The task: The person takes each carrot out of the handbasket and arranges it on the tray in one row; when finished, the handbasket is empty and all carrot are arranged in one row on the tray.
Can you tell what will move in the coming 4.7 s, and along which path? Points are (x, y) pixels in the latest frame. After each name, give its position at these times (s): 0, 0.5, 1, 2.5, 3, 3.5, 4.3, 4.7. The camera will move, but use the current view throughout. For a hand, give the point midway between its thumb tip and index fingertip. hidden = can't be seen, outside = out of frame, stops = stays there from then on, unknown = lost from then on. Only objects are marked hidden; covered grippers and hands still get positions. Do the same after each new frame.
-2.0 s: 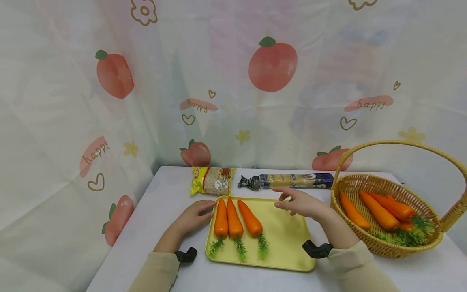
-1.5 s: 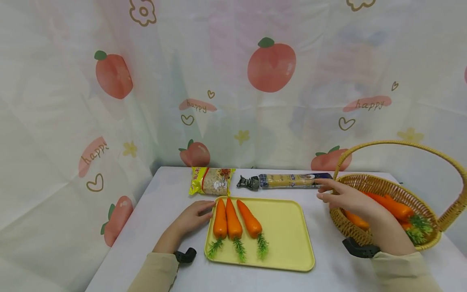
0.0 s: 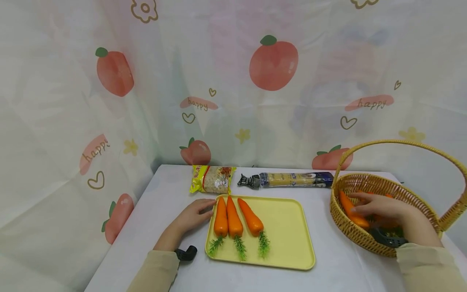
orange carrot with green leaves: (352, 211) (352, 211) (351, 210) (359, 196) (353, 195) (348, 200) (318, 197) (301, 198)
right hand: (357, 202) (356, 206) (355, 205) (359, 191) (353, 190) (348, 195) (318, 194) (302, 195)

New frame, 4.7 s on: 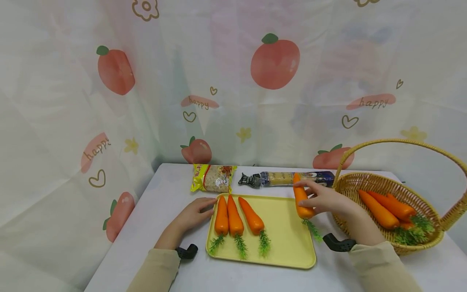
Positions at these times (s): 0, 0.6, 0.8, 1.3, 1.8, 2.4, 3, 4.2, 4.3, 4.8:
orange carrot with green leaves: (302, 197) (281, 206) (275, 209) (268, 214) (262, 216) stops
right hand: (303, 194) (282, 201) (278, 201) (271, 207) (267, 211) (264, 214) (263, 214) (309, 188) (318, 187) (362, 185)

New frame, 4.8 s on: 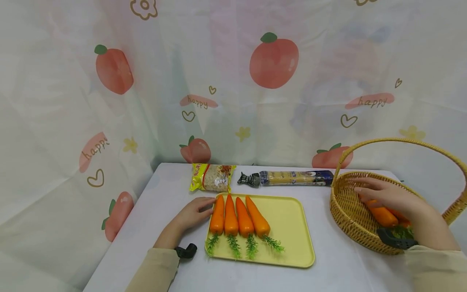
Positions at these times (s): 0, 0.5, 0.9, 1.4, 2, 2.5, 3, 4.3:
orange carrot with green leaves: (391, 205) (391, 205) (391, 205) (391, 204) (383, 206) (375, 209) (371, 209) (371, 199)
orange carrot with green leaves: (381, 213) (381, 213) (381, 213) (381, 213) (367, 206) (358, 205) stops
right hand: (361, 184) (379, 187) (378, 189) (398, 183) (389, 196) (377, 201) (373, 205) (373, 197)

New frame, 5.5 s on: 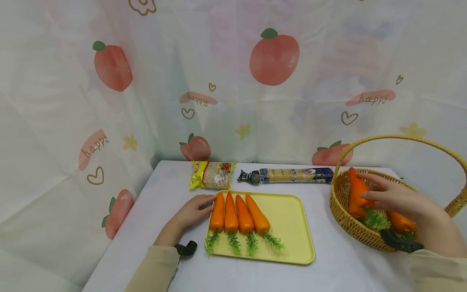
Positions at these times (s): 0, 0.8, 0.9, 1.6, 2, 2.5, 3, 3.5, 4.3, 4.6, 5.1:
orange carrot with green leaves: (359, 193) (342, 198) (339, 198) (296, 201) (281, 207) (273, 213) stops
right hand: (365, 183) (345, 193) (342, 193) (301, 197) (285, 201) (277, 208) (276, 211) (275, 210) (275, 212) (277, 209) (293, 194)

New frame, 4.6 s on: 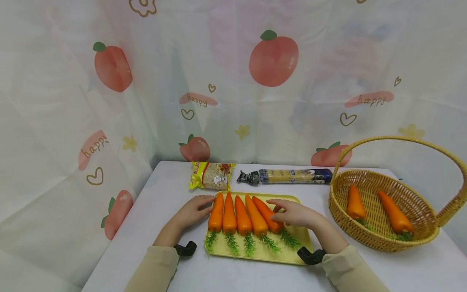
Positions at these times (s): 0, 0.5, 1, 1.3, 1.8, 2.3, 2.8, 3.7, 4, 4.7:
orange carrot with green leaves: (355, 204) (355, 204) (355, 204) (355, 204) (355, 204) (356, 203) (356, 203) (359, 199) (361, 191) (362, 181)
right hand: (276, 209) (293, 195) (341, 182) (357, 182) (363, 188) (363, 192) (363, 194) (366, 188) (369, 180) (372, 169)

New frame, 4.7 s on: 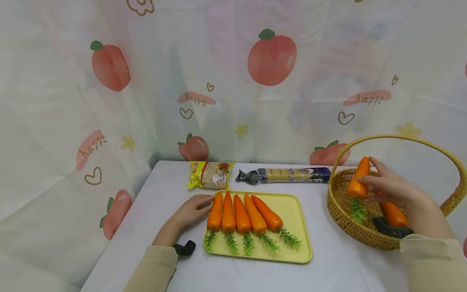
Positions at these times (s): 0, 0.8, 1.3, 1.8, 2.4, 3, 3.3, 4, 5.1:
orange carrot with green leaves: (360, 179) (337, 190) (321, 196) (295, 203) (284, 211) (282, 213) stops
right hand: (369, 167) (346, 176) (327, 183) (299, 193) (287, 203) (286, 207) (288, 206) (312, 193) (388, 185)

